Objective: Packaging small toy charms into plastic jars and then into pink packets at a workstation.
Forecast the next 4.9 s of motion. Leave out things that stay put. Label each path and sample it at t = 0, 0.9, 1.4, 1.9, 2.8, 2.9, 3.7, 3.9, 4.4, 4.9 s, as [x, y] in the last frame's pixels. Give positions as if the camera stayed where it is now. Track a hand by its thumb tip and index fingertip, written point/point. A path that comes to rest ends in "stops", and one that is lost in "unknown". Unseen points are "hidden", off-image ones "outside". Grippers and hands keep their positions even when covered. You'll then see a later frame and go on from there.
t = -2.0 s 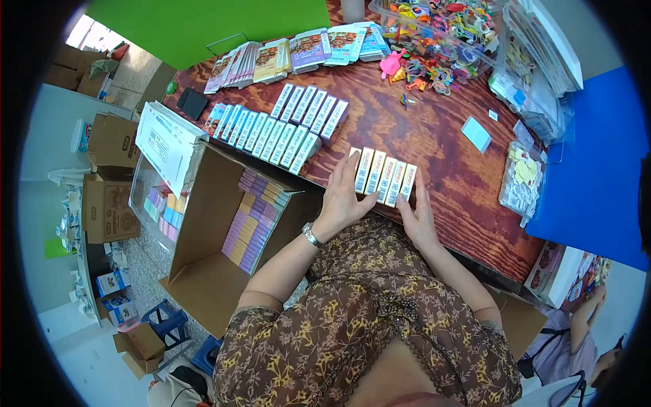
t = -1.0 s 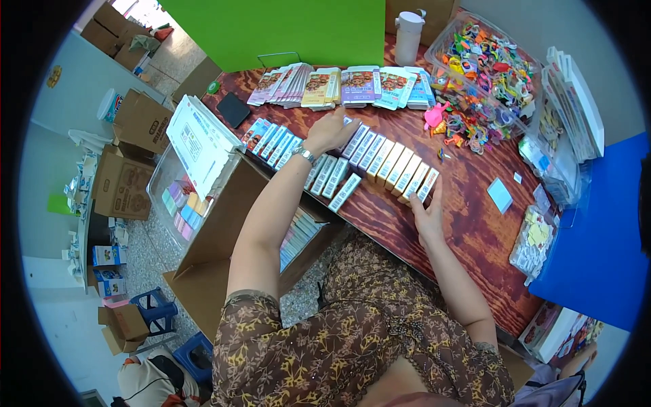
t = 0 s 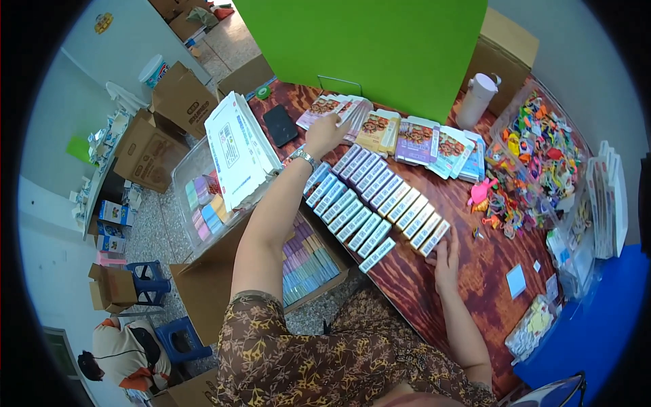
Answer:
stack of flat pink packets: [316, 110] [323, 106] [318, 106] [328, 98] [322, 89] [323, 88] [319, 86] [318, 89] [316, 83] [327, 97]
left hand: [352, 127]/[340, 125] [352, 134]/[321, 112] [345, 132]/[318, 116] [335, 115]/[318, 108] [313, 108]/[314, 93] [313, 108]/[314, 91] [311, 106]/[322, 92] [320, 114]/[316, 102] [321, 110]/[315, 92] [327, 120]/[319, 105]
right hand: [443, 241]/[453, 226] [441, 247]/[441, 234] [439, 247]/[440, 234] [440, 248]/[440, 235] [437, 250]/[438, 237] stops

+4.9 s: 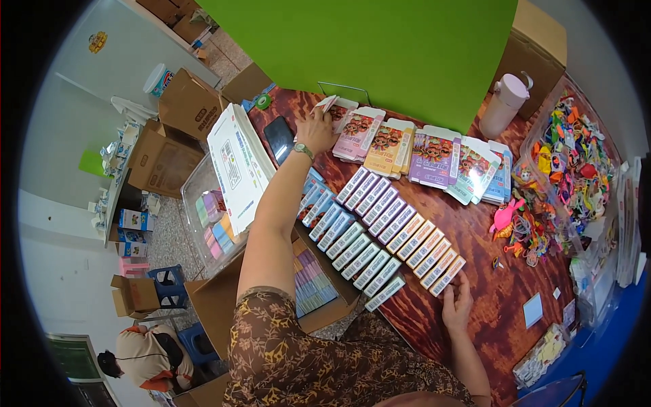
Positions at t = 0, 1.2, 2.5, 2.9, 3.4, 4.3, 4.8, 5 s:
stack of flat pink packets: [331, 108] outside [492, 373] outside stops
pink packet: hidden hidden hidden [483, 341] [481, 360] [469, 368] stops
left hand: [335, 133]/[324, 116] [455, 286]/[485, 272] [456, 315]/[467, 280] [466, 325]/[476, 298] [466, 341]/[482, 326] [463, 349]/[479, 332] stops
right hand: [448, 285]/[456, 268] [487, 313]/[483, 280] [538, 298]/[550, 290] [504, 333]/[515, 320] [470, 352]/[481, 349] [478, 351]/[483, 342] [475, 358]/[488, 345] [470, 360]/[489, 346]

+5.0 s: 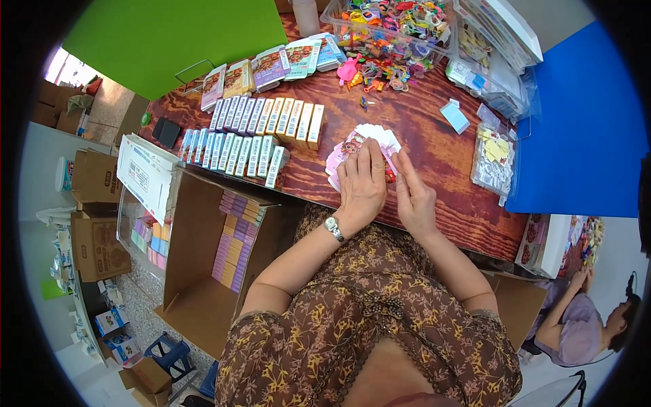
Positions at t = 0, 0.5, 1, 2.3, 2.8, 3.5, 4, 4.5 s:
pink packet: [384, 169] [425, 177] [452, 183] stops
pink packet: hidden hidden [376, 149] [386, 170] [388, 176] [411, 183] stops
pink packet: hidden hidden hidden hidden hidden [373, 144] [385, 160] [383, 166]
left hand: [379, 176]/[372, 140] [376, 170]/[356, 131] [381, 170]/[360, 134] [384, 181]/[380, 144] [393, 186]/[385, 146] [376, 165]/[351, 127] [385, 179]/[382, 147] [384, 184]/[374, 142]
right hand: [397, 177]/[400, 151] [442, 164]/[446, 146] [393, 170]/[394, 152] [401, 171]/[396, 154] [399, 176]/[402, 150] [405, 167]/[408, 144] [404, 162]/[399, 149] [394, 164]/[393, 153]

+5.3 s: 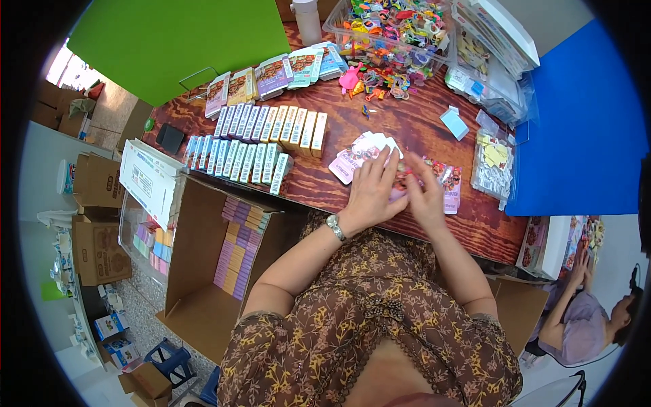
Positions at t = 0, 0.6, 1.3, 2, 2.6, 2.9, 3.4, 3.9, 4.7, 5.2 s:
pink packet: [401, 180] hidden hidden [447, 219] stops
pink packet: hidden [375, 149] [388, 169] [384, 176] [414, 166] [420, 159] [424, 156] stops
pink packet: hidden hidden hidden hidden hidden hidden [384, 161] [384, 175] stops
left hand: [397, 190]/[387, 147] [378, 169]/[354, 136] [384, 187]/[383, 155] [379, 185]/[376, 145] [385, 179]/[364, 135] [372, 173]/[353, 132] [385, 183]/[373, 150] [380, 189]/[382, 154] [381, 183]/[378, 144] [381, 192]/[377, 144]
right hand: [412, 176]/[416, 153] [408, 172]/[414, 149] [404, 164]/[398, 156] [400, 178]/[393, 161] [433, 160]/[435, 142] [435, 161]/[441, 139] [391, 175]/[392, 162] [396, 166]/[394, 159] [398, 182]/[400, 155] [404, 178]/[401, 160]

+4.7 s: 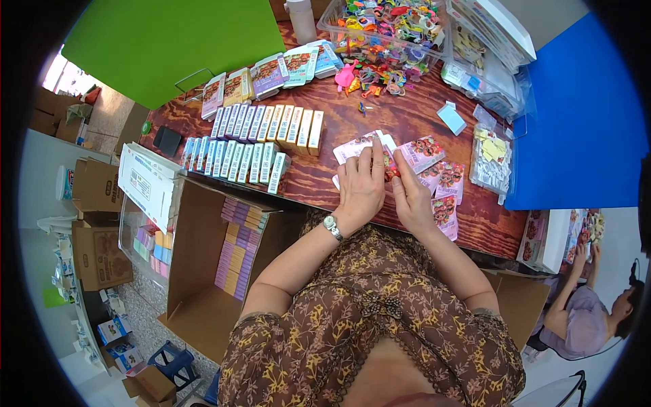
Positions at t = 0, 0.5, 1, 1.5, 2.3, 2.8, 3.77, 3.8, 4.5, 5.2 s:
pink packet: [386, 168] [387, 168] [386, 169] [386, 171] [385, 173] [391, 170] [387, 172] [387, 172] [442, 169] [457, 153]
left hand: [380, 179]/[376, 140] [380, 188]/[375, 140] [376, 187]/[381, 145] [382, 187]/[379, 145] [377, 194]/[381, 148] [386, 188]/[387, 144] [388, 190]/[369, 143] [388, 189]/[369, 143] [377, 172]/[364, 127] [384, 176]/[369, 143]
right hand: [396, 178]/[398, 151] [403, 173]/[399, 156] [403, 175]/[398, 157] [400, 179]/[397, 158] [403, 182]/[396, 161] [401, 182]/[413, 151] [405, 185]/[403, 169] [404, 185]/[402, 170] [466, 160]/[464, 154] [390, 172]/[388, 156]

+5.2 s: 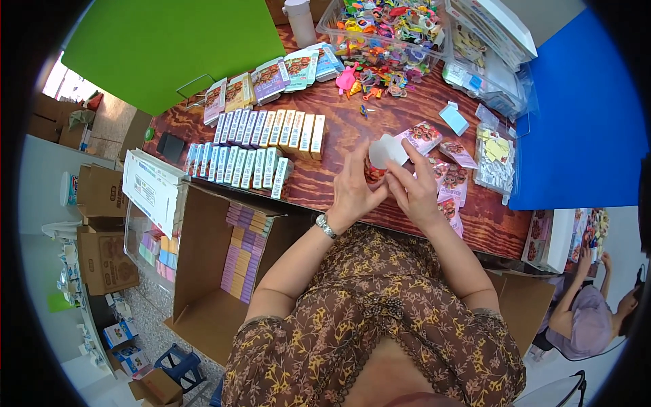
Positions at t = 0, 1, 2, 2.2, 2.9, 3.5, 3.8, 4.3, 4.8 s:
pink packet: [382, 161] [384, 179] [395, 162] [375, 168] [375, 166] [372, 148] [374, 152] [373, 156] [372, 158]
light blue card: [454, 119] [454, 119] [454, 119] [454, 119] [449, 121] [389, 123] [378, 137] [374, 155] [372, 156]
left hand: [386, 179]/[370, 147] [384, 197]/[374, 150] [397, 202]/[364, 129] [400, 188]/[373, 134] [390, 188]/[369, 148] [390, 161]/[360, 137] [388, 166]/[359, 143] [381, 171]/[357, 143] [382, 172]/[358, 145]
right hand: [391, 175]/[389, 159] [394, 178]/[389, 165] [417, 160]/[413, 144] [399, 160]/[394, 143] [450, 125]/[455, 106] [408, 124]/[408, 109] [399, 137]/[390, 121] [385, 106]/[382, 93] [402, 96]/[404, 90]

